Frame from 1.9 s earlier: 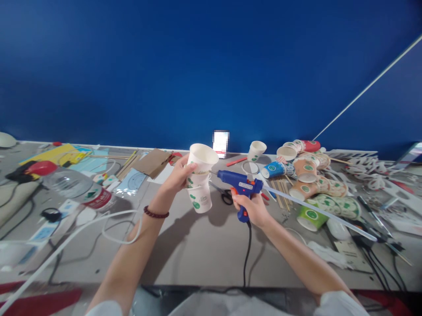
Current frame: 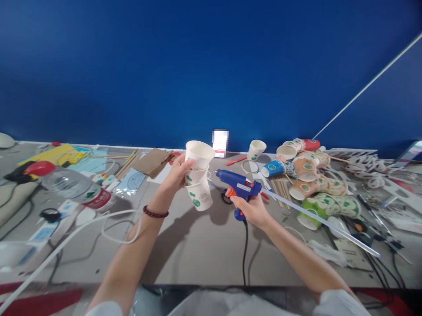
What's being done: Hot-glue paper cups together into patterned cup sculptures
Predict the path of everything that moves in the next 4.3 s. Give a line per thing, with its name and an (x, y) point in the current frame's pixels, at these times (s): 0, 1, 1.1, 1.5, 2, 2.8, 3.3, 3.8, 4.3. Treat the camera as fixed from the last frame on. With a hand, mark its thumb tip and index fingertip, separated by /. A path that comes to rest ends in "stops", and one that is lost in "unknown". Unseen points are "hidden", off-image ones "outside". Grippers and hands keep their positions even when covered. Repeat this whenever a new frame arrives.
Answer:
stack of white leaf-print paper cups: (198, 176) (195, 169) (195, 168) (193, 168) (193, 168) (195, 169) (196, 171) (200, 183) (202, 187)
blue hot glue gun: (241, 185) (243, 184) (241, 185) (223, 221) (218, 224) (215, 226) stops
left hand: (194, 160)/(201, 156) (198, 158)/(196, 151) (198, 157)/(196, 150) (194, 155)/(192, 149) (193, 155)/(192, 148) (195, 156)/(194, 149) (195, 155)/(199, 152) (209, 173)/(211, 164) (216, 183)/(220, 170)
right hand: (230, 198)/(229, 196) (233, 194)/(232, 199) (232, 195)/(232, 203) (219, 223)/(225, 238) (215, 226)/(221, 240) (215, 249)/(224, 241) (217, 237)/(232, 235) (224, 189)/(219, 175) (221, 189)/(218, 190)

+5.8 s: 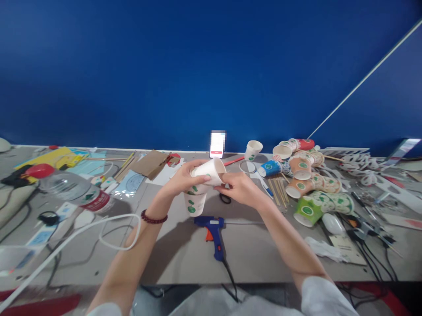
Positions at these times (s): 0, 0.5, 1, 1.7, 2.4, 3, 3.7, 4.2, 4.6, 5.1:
left hand: (211, 177)/(213, 164) (212, 176)/(213, 164) (212, 175)/(213, 165) (214, 170)/(212, 175) (211, 167)/(210, 175) (215, 175)/(215, 176) stops
right hand: (216, 187)/(217, 187) (215, 188)/(218, 188) (214, 188)/(216, 188) (218, 186)/(219, 187) (216, 184)/(213, 174) (215, 191)/(217, 191) (215, 191)/(221, 197) (216, 192)/(221, 196) (217, 190)/(219, 193) (216, 192)/(224, 198)

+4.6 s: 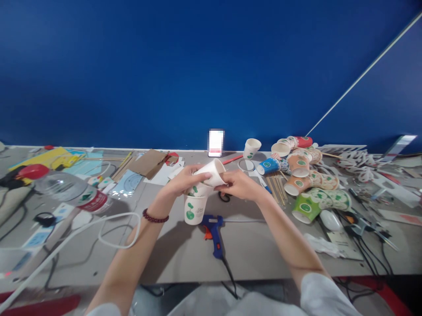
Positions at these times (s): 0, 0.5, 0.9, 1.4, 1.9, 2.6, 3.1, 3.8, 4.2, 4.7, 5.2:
right hand: (215, 189)/(217, 192) (215, 190)/(222, 197) (215, 192)/(223, 199) (214, 191)/(223, 198) (214, 192)/(222, 194) (214, 192)/(221, 195) (211, 193)/(218, 198) (212, 194)/(217, 196) (211, 194)/(219, 199) stops

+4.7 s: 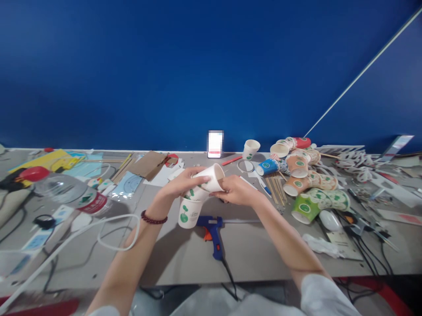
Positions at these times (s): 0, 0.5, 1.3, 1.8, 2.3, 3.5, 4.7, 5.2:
stack of white leaf-print paper cups: (198, 192) (198, 192) (198, 192) (198, 191) (207, 175) (211, 178) (201, 163) (194, 161)
blue hot glue gun: (213, 226) (213, 226) (213, 226) (213, 226) (213, 226) (213, 226) (214, 227) (221, 223)
left hand: (212, 178)/(216, 174) (212, 178)/(216, 173) (212, 178)/(216, 173) (212, 176)/(215, 171) (204, 163)/(209, 155) (216, 182)/(217, 173) (207, 174)/(204, 157) (200, 165)/(197, 157)
right hand: (211, 195)/(218, 199) (211, 194)/(220, 201) (209, 196)/(217, 199) (208, 196)/(215, 194) (222, 168)/(218, 164) (223, 173)/(224, 165) (214, 239)/(221, 247) (221, 241)/(226, 244)

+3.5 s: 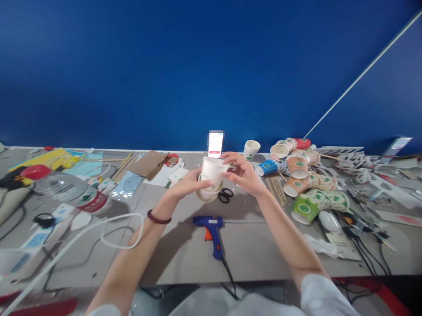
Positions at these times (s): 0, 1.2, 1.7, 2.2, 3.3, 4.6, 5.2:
stack of white leaf-print paper cups: (211, 178) (202, 163) (194, 160) (197, 164) (196, 163) (207, 167) (207, 168)
blue hot glue gun: (213, 226) (214, 227) (221, 223) (241, 210) (239, 180) (236, 187) (236, 188)
left hand: (216, 182)/(217, 173) (208, 174)/(204, 157) (201, 165)/(197, 157) (203, 168)/(201, 160) (201, 169)/(198, 158) (212, 179)/(210, 156) (211, 178)/(210, 157)
right hand: (224, 173)/(225, 165) (214, 239)/(220, 246) (221, 240)/(226, 244) (229, 227)/(234, 229) (229, 186)/(230, 192) (231, 195)/(235, 196) (232, 195)/(239, 199)

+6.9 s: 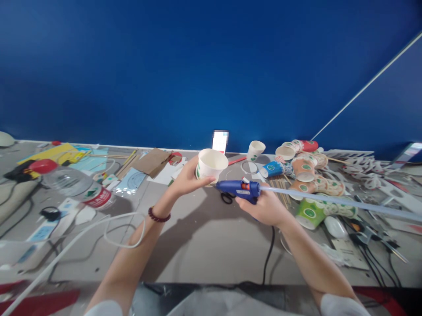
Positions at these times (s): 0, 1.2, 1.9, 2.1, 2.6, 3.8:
stack of white leaf-print paper cups: (211, 167) (206, 168) (201, 165) (203, 167) (206, 171) (191, 160)
blue hot glue gun: (242, 190) (242, 191) (245, 189) (248, 187) (244, 189) (223, 216)
left hand: (216, 178)/(213, 158) (212, 166)/(210, 161) (205, 159)/(206, 158) (208, 160)/(209, 160) (211, 164)/(213, 162) (182, 144)/(201, 149)
right hand: (237, 198)/(245, 204) (238, 198)/(246, 204) (239, 197)/(244, 200) (240, 195)/(241, 196) (238, 196)/(243, 201) (221, 210)/(229, 235)

